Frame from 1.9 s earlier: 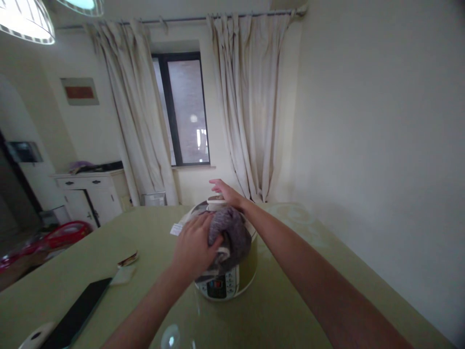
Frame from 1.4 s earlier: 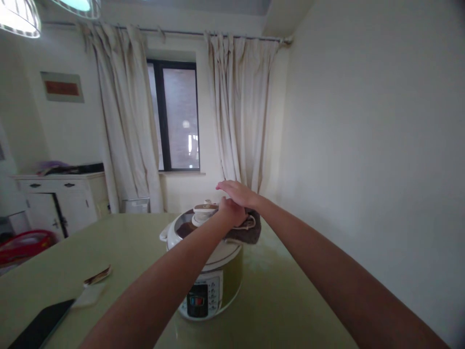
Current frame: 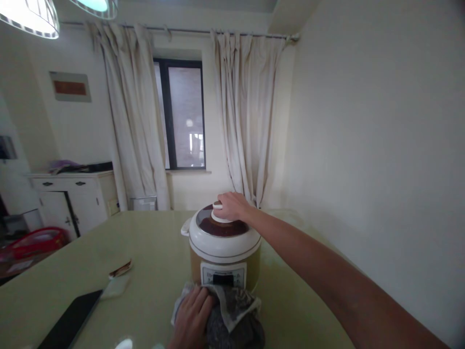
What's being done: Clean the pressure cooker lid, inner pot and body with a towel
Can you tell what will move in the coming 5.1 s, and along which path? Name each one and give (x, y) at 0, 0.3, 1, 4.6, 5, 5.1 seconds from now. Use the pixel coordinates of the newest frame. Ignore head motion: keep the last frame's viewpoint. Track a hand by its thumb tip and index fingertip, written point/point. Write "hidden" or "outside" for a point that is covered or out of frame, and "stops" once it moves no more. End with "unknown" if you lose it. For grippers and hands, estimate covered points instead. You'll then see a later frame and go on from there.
gray patterned towel: (229, 316) (227, 317) (227, 315) (281, 333) outside outside
white and brown pressure cooker lid: (224, 228) (222, 229) (223, 226) (322, 266) stops
left hand: (204, 308)/(215, 301) (201, 308)/(213, 300) (197, 308)/(212, 297) (227, 288)/(232, 284) (235, 331)/(243, 326) (240, 325)/(258, 320)
right hand: (214, 210)/(220, 205) (214, 210)/(220, 204) (215, 207)/(221, 203) (311, 285)/(307, 296) (293, 273)/(297, 283) (275, 292)/(269, 285)

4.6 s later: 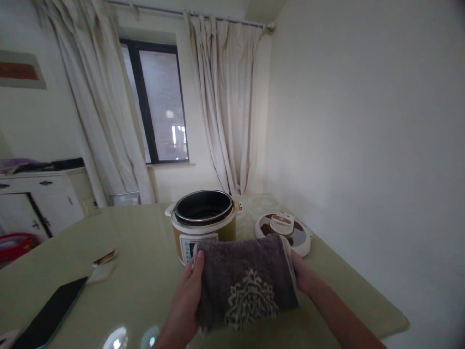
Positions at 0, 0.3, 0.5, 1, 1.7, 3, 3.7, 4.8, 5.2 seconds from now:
gray patterned towel: (246, 281) (254, 294) (248, 305) (244, 290) (204, 225) (224, 215) (183, 192) (216, 221) (203, 193)
left hand: (202, 255)/(208, 253) (212, 288)/(221, 286) (216, 283)/(232, 279) (241, 279)/(232, 271) (178, 213)/(182, 204) (193, 214)/(196, 219) (210, 220)/(202, 228) (207, 220)/(201, 222) (207, 220)/(200, 223)
right hand: (272, 246)/(268, 255) (260, 240)/(262, 247) (243, 253)/(239, 251) (249, 271)/(244, 263) (203, 227)/(210, 215) (217, 211)/(220, 208) (189, 203)/(187, 209) (198, 227)/(197, 231) (209, 212)/(211, 214)

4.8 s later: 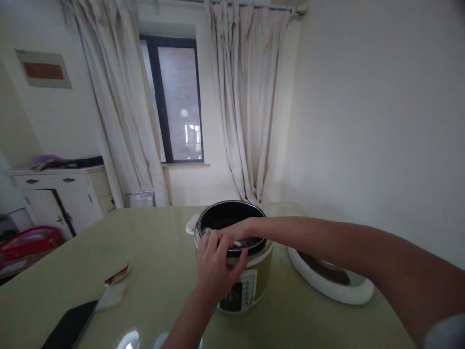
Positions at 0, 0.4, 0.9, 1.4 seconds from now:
gray patterned towel: (246, 242) (226, 203) (235, 232) (232, 237)
left hand: (241, 246)/(233, 249) (241, 247)/(232, 252) (240, 245)/(232, 251) (239, 244)/(227, 230)
right hand: (224, 249)/(223, 254) (234, 227)/(236, 230) (236, 230)/(235, 229) (217, 235)/(221, 243)

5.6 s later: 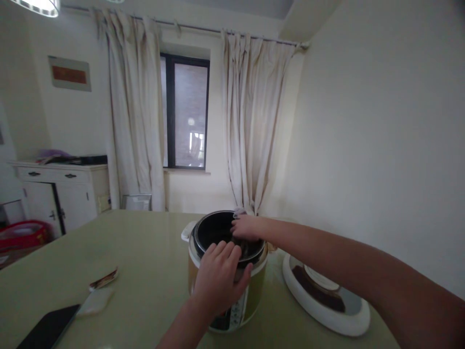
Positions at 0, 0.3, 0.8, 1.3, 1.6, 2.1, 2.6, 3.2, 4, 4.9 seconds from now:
gray patterned towel: (240, 215) (208, 215) (247, 248) (226, 218) (216, 204) (241, 250) (240, 216) (241, 245) (234, 262) (249, 255)
left hand: (246, 263)/(240, 263) (246, 262)/(239, 263) (244, 262)/(237, 263) (241, 261)/(235, 263) (241, 261)/(236, 264) (240, 261)/(236, 262) (240, 260)/(234, 267) (237, 258)/(233, 265) (218, 260)/(213, 264) (220, 257)/(213, 258)
right hand: (240, 239)/(240, 245) (220, 238)/(225, 244) (233, 253)/(237, 252) unknown

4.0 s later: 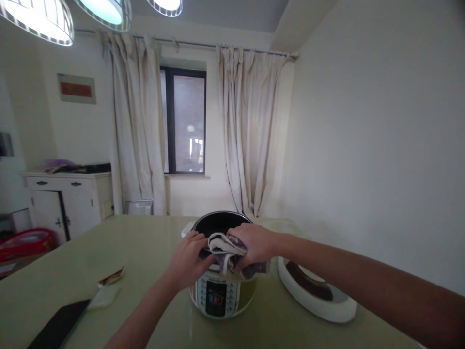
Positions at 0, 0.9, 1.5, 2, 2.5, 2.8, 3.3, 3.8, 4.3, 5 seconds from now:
gray patterned towel: (229, 254) (242, 248) (237, 253) (210, 228) (238, 247) (226, 232) (211, 212) (236, 242) (198, 233) (235, 222)
left hand: (214, 253)/(210, 257) (216, 251)/(210, 252) (218, 250)/(211, 256) (246, 254)/(235, 258) (244, 252)/(230, 256) (240, 255)/(233, 249) (239, 254)/(232, 257) (232, 254)/(232, 257) (234, 255)/(235, 253) (237, 252)/(229, 259)
right hand: (237, 275)/(228, 244) (239, 258)/(235, 245) (237, 258)/(232, 246) (220, 226)/(212, 226) (230, 249)/(235, 248) unknown

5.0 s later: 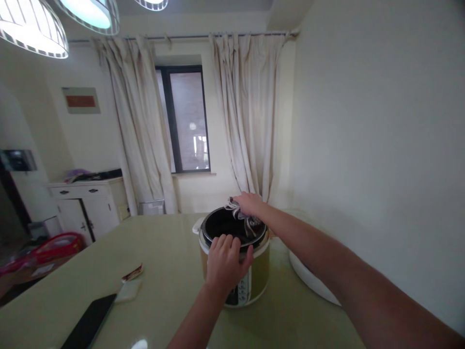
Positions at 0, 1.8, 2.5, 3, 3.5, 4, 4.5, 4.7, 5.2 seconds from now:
gray patterned towel: (243, 215) (243, 240) (237, 237) (239, 234) (246, 235) (227, 235) (236, 220) (235, 217) (244, 204)
left hand: (246, 244)/(240, 252) (232, 242)/(220, 249) (231, 243)/(222, 222) (228, 243)/(214, 213) (225, 244)/(212, 214) (224, 244)/(219, 221) (228, 219)/(225, 216) (223, 208)/(222, 208) (224, 219)/(223, 213)
right hand: (239, 207)/(234, 204) (239, 235)/(239, 237) (228, 238)/(230, 243) (238, 233)/(238, 233) (252, 232)/(248, 235) (225, 235)/(217, 233) (238, 219)/(232, 215) (239, 212)/(234, 205) (246, 207)/(241, 195)

